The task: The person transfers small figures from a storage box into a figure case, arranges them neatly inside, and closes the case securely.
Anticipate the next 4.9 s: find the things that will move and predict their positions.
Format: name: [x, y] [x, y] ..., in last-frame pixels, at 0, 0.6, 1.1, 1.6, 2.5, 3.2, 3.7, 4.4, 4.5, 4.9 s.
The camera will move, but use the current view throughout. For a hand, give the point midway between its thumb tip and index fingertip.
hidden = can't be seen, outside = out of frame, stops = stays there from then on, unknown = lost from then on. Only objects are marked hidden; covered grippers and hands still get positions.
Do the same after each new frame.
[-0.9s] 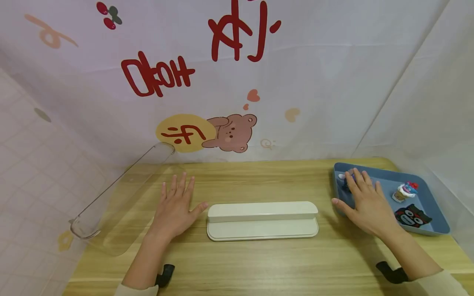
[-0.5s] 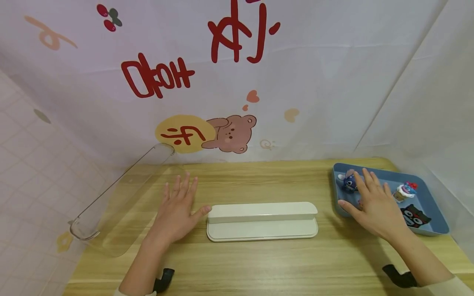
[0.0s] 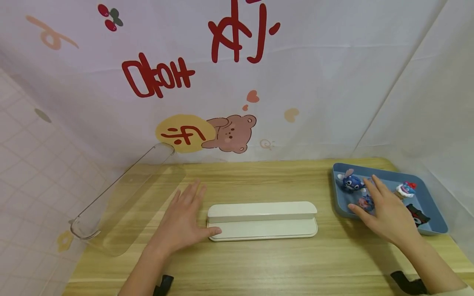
small blue Stitch figure with pink ice cream: [365, 202] [365, 202] [365, 202] [366, 203] [373, 197] [359, 193] [336, 191] [302, 193] [296, 194] [282, 198]
left hand: [213, 208] [218, 216] [219, 221] stops
right hand: [360, 194] [365, 202] [368, 203] [368, 204] [374, 198] [363, 195] [340, 195] [305, 196] [299, 197] [283, 201]

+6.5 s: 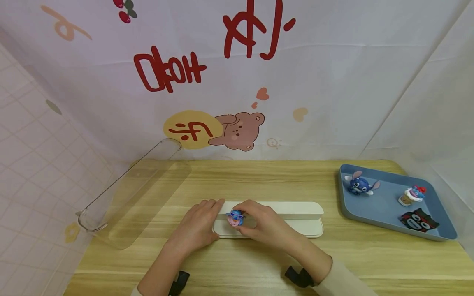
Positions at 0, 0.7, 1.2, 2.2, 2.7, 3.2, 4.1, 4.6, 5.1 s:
right hand: [235, 222] [230, 224] [229, 224] [248, 212] [300, 194] [343, 182] [361, 182] [360, 186] [361, 186]

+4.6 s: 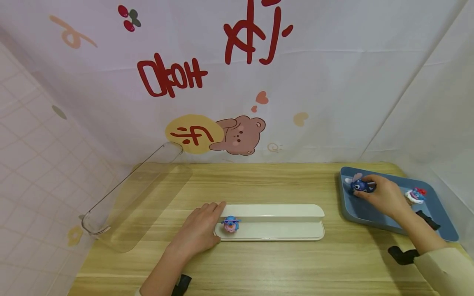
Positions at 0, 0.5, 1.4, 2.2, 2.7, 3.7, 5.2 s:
dark blue big-eared Stitch figure: [359, 187] [359, 186] [363, 184] [353, 187] [341, 190] [305, 203] [264, 221]
right hand: [360, 188] [361, 188] [366, 188] [355, 191] [345, 195] [306, 207] [266, 226]

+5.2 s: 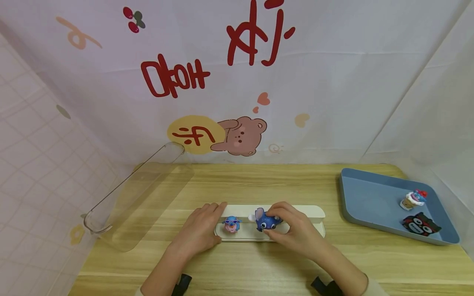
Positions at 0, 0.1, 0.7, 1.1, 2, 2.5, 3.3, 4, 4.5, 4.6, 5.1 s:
right hand: [267, 227] [266, 228] [261, 232] [260, 233] [260, 231] [261, 231] [262, 231] [308, 208] [353, 200] [363, 201] [405, 205]

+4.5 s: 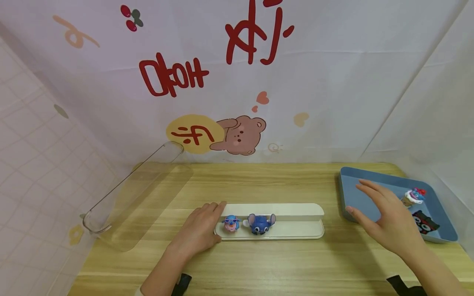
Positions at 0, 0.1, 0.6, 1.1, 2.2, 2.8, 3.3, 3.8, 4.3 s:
black cartoon cat figure: [423, 222] [423, 222] [423, 222] [423, 222] [421, 218] [412, 213] [400, 211] [384, 211] [366, 211]
right hand: [352, 199] [362, 199] [404, 204] [421, 210] [426, 212] [415, 204] [401, 205] [387, 211] [368, 211]

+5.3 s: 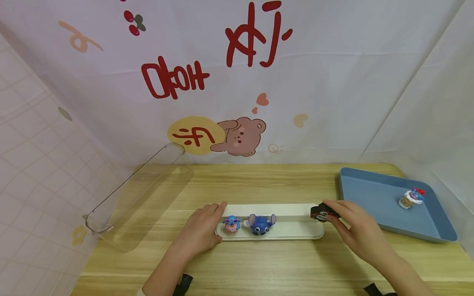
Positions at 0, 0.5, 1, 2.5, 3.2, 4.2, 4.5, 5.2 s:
black cartoon cat figure: [324, 213] [308, 216] [298, 220] [291, 223] stops
right hand: [327, 212] [311, 215] [300, 218] [291, 223] [305, 214] [382, 190] [399, 186] [413, 188]

